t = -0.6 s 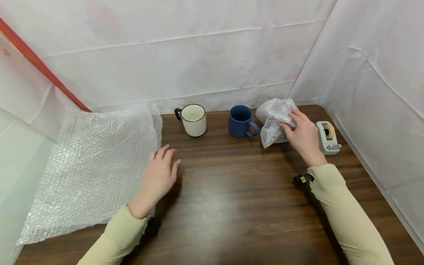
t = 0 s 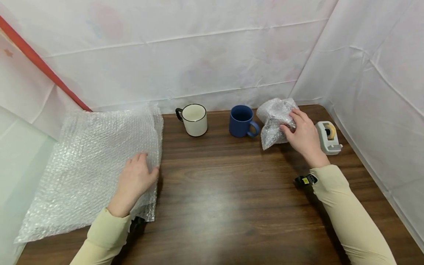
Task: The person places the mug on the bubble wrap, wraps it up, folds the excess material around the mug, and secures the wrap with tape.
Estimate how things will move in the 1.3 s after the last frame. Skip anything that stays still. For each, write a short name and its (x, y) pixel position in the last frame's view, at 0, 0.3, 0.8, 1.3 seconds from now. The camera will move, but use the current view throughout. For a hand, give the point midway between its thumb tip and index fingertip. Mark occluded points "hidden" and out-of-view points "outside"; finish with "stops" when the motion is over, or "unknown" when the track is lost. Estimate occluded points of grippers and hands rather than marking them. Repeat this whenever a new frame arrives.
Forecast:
bubble wrap sheet: (100, 171) (101, 171) (100, 164) (121, 147)
left hand: (146, 161) (145, 166) (138, 162) (139, 156)
right hand: (282, 119) (285, 116) (291, 122) (292, 124)

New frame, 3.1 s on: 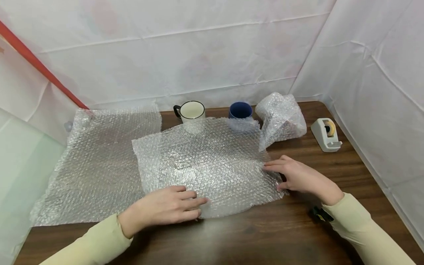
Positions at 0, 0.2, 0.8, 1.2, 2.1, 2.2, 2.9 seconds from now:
bubble wrap sheet: (208, 166) (211, 171) (221, 175) (223, 181) stops
left hand: (190, 212) (189, 209) (175, 188) (178, 196) (180, 194) stops
right hand: (265, 179) (265, 182) (269, 190) (264, 171) (258, 142) (258, 133) (244, 119)

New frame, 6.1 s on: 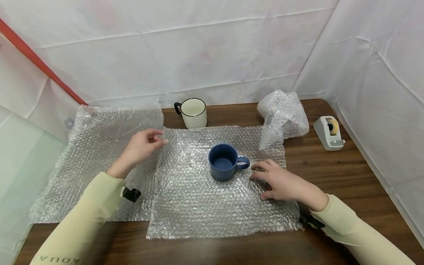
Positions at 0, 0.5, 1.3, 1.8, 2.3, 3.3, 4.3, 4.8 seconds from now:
bubble wrap sheet: (224, 183) (225, 183) (229, 189) (229, 189) (229, 190) (215, 187) (216, 180) (218, 178)
left hand: (159, 138) (174, 144) (205, 158) (210, 166) (209, 166) (214, 164) (214, 165) (211, 169)
right hand: (250, 189) (252, 185) (253, 183) (252, 180) (259, 182) (263, 170) (228, 144) (249, 139)

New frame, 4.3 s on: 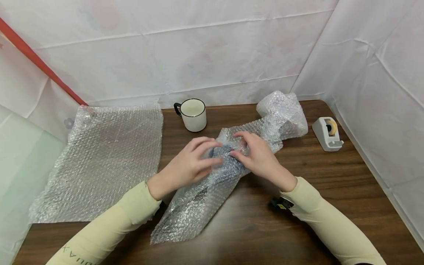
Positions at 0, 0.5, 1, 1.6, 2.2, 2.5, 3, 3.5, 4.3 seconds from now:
left hand: (213, 165) (210, 169) (208, 169) (214, 174) (215, 173) (213, 170) (215, 169) (216, 168) (186, 191)
right hand: (227, 145) (248, 140) (266, 147) (257, 152) (243, 144) (236, 150) (235, 158) (230, 157) (227, 162)

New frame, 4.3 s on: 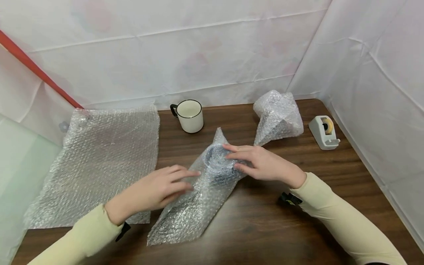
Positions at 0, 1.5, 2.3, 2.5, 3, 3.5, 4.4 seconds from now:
bubble wrap sheet: (207, 188) (216, 173) (221, 171) (221, 171) (223, 169) (224, 170) hidden
left hand: (183, 193) (186, 166) (208, 157) (210, 153) (220, 163) (224, 167) unknown
right hand: (224, 163) (223, 167) (227, 154) (224, 160) (225, 160) (238, 156) (327, 129)

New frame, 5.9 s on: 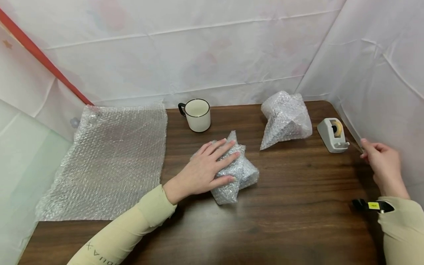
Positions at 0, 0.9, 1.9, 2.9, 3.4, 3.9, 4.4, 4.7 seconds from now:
strip of clear tape: (354, 143) (342, 152) (263, 156) (240, 156) (243, 156) (243, 158) (243, 159) hidden
right hand: (357, 145) (338, 160) (266, 160) (240, 160) (241, 159) (241, 160) (241, 164) (246, 159)

